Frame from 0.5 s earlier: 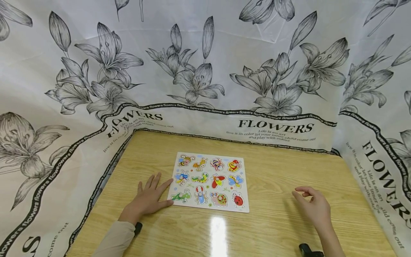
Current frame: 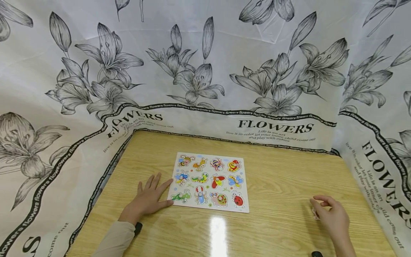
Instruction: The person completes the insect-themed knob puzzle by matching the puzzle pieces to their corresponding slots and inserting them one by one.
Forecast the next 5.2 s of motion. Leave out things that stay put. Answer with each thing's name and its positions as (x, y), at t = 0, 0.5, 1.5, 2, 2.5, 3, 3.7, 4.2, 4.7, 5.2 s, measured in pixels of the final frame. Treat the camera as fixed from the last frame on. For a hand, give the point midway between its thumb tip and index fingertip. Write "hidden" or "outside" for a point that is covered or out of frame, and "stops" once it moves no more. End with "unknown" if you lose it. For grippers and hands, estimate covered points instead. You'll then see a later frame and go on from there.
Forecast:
red ladybug puzzle piece: (318, 211) (319, 213) (318, 212) (318, 212) (307, 207) (285, 198) (258, 195) (242, 198) (237, 199) (237, 199)
right hand: (318, 197) (326, 205) (324, 207) (323, 208) (312, 204) (291, 196) (264, 193) (249, 196) (243, 198) (242, 198)

